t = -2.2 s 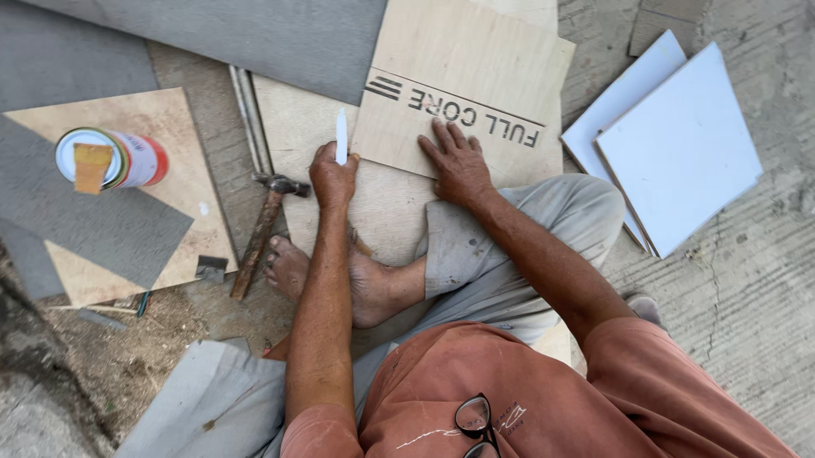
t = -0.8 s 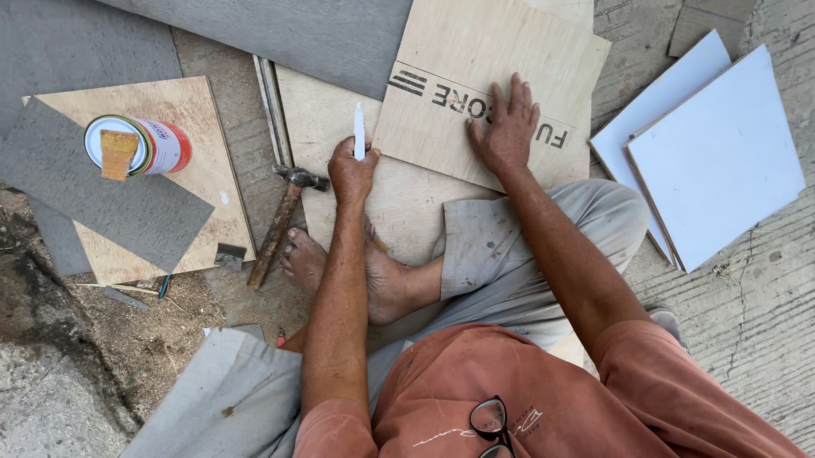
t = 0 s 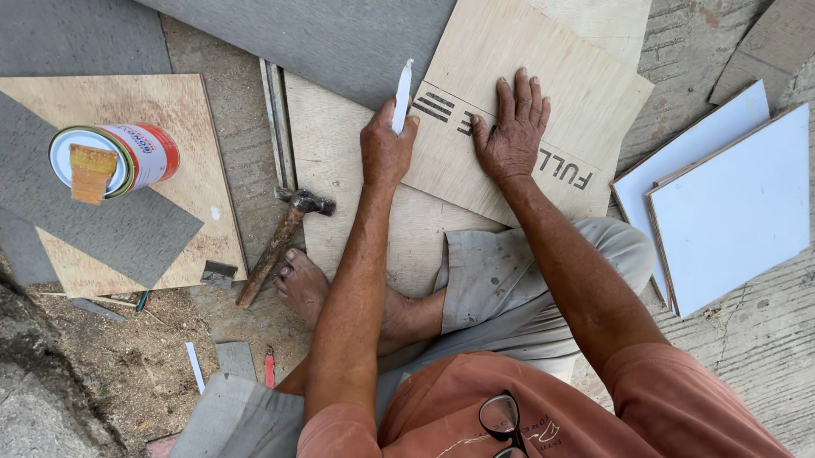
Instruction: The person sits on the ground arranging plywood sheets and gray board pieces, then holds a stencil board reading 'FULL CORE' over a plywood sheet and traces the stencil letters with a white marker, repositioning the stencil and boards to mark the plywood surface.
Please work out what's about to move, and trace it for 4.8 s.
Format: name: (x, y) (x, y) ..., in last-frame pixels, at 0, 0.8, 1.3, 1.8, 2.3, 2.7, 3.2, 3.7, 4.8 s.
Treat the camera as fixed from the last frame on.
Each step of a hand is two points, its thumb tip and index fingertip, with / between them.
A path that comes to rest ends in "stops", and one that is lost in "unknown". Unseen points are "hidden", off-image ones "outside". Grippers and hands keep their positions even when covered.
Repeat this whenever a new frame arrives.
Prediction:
white utility knife: (402, 99) (395, 79) (361, 74) (343, 62) (355, 71) (361, 73) (374, 75) (436, 83) (470, 86)
plywood board printed FULL CORE: (494, 163) (480, 173) (459, 168) (445, 158) (459, 171) (458, 170) (475, 177) (474, 179) (495, 178)
plywood panel with one white face: (540, 79) (529, 82) (511, 75) (508, 74) (503, 81) (501, 82) (507, 99) (514, 83) (545, 84)
left hand: (415, 120)/(406, 103) (409, 103)/(404, 78) (384, 101)/(378, 74) (365, 92)/(357, 66) (378, 98)/(369, 74) (384, 100)/(378, 75) (399, 96)/(387, 71) (441, 103)/(442, 83) (469, 101)/(464, 82)
right hand: (473, 114)/(502, 78) (464, 119)/(494, 81) (446, 120)/(473, 80) (435, 113)/(458, 75) (429, 122)/(454, 84) (431, 121)/(456, 83) (435, 120)/(465, 83) (440, 126)/(467, 88) (484, 72)/(508, 33)

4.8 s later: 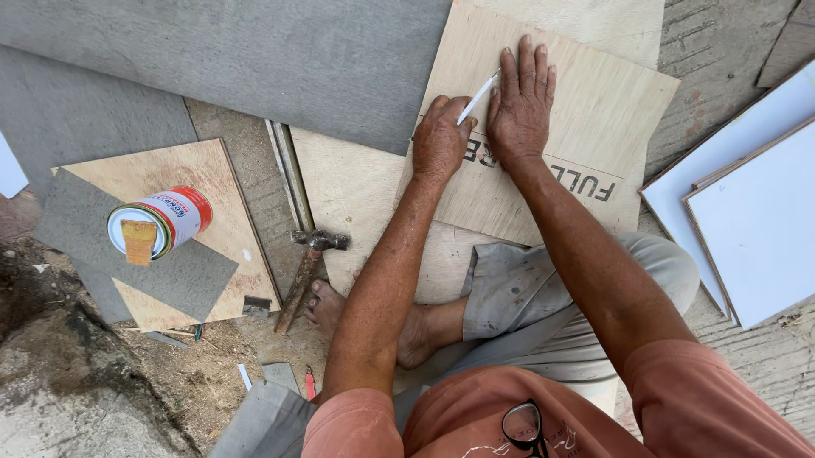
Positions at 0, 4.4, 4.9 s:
white utility knife: (475, 100) hidden (371, 140)

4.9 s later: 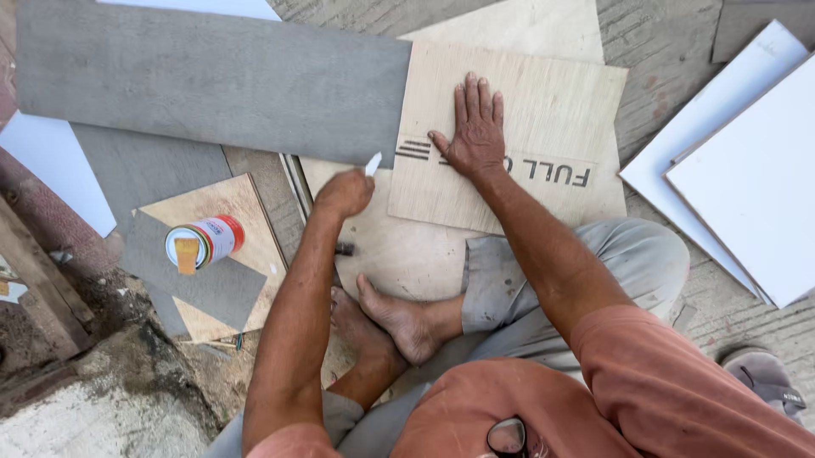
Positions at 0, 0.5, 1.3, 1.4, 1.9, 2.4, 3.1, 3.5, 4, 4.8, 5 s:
white utility knife: (372, 165) (410, 62) (414, 62) (413, 65) (395, 174) (303, 165) (265, 165) (324, 206) (374, 195) (294, 224) (210, 223)
plywood board printed FULL CORE: (494, 191) (503, 193) (519, 192) (513, 193) (513, 192) (486, 194) (481, 207) (478, 190) (468, 166) (392, 177) (326, 167)
plywood panel with one white face: (512, 102) (513, 98) (515, 96) (515, 97) (543, 131) (514, 104) (509, 110) (510, 104) stops
long gray laminate sheet: (214, 84) (214, 84) (214, 84) (214, 84) (214, 84) (231, 84) (213, 71) (214, 89) stops
left hand: (374, 174)/(365, 179) (408, 71)/(405, 79) (408, 72)/(405, 71) (409, 69)/(406, 71) (391, 191)/(387, 196) (328, 155)/(321, 165) (262, 129)/(251, 133) (337, 188)/(333, 196) (395, 193)/(381, 188) (314, 198)/(299, 200) (237, 191)/(235, 205)
right hand: (427, 129)/(461, 79) (437, 135)/(472, 86) (439, 135)/(474, 87) (441, 136)/(476, 88) (438, 143)/(468, 111) (423, 133)/(458, 83) (423, 144)/(455, 98) (421, 135)/(454, 84) (549, 147)/(606, 130) (493, 195)/(529, 161) (458, 195)/(479, 149)

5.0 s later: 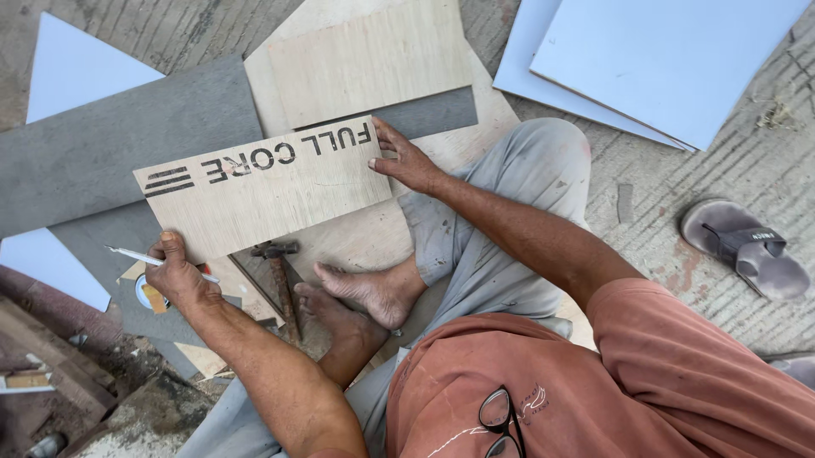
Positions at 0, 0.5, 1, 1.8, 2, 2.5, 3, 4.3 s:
white utility knife: (153, 261) (166, 207) (186, 207) (245, 151) (267, 178) (351, 201) (408, 184) (309, 168)
plywood board printed FULL CORE: (267, 187) (151, 94) (172, 111) stops
plywood panel with one white face: (367, 64) (372, 68) (377, 88) (378, 98) (380, 99) (390, 90) (395, 87) (355, 110)
narrow gray laminate strip: (407, 116) (407, 116) (407, 116) (407, 116) (407, 116) (407, 116) (385, 145) (315, 147)
left hand: (166, 226)/(174, 240) (144, 171)/(154, 170) (191, 184)/(187, 184) (266, 135)/(255, 140) (285, 164)/(279, 167) (363, 185)/(367, 189) (413, 154)/(416, 154) (328, 175)/(312, 179)
right hand: (367, 163)/(374, 116) (422, 20)/outside (470, 4)/outside (460, 34)/outside (465, 34)/(461, 14) (470, 31)/(469, 16) (473, 15)/outside (441, 160)/(442, 129)

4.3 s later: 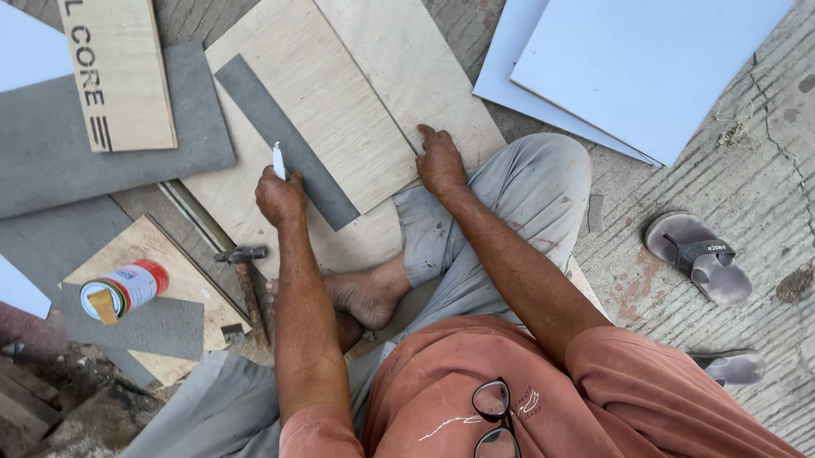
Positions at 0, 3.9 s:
white utility knife: (279, 163) (372, 229)
narrow gray laminate strip: (285, 141) (319, 191)
left hand: (299, 171)/(282, 174) (369, 238)/(368, 241)

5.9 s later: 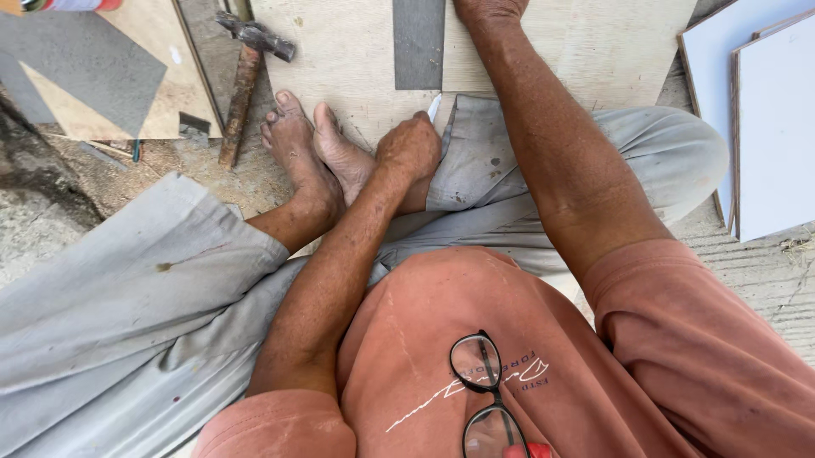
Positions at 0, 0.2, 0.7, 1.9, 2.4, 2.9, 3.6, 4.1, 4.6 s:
white utility knife: (434, 108) (428, 104) (383, 3) hidden outside (436, 5) (411, 19) (431, 7) outside
narrow gray laminate strip: (418, 45) (418, 45) outside outside outside stops
left hand: (428, 133)/(420, 126) (407, 116)/(397, 113) (429, 20)/(403, 17) outside outside (453, 38)/(439, 24) (445, 41)/(429, 30) (452, 30)/(438, 23) outside

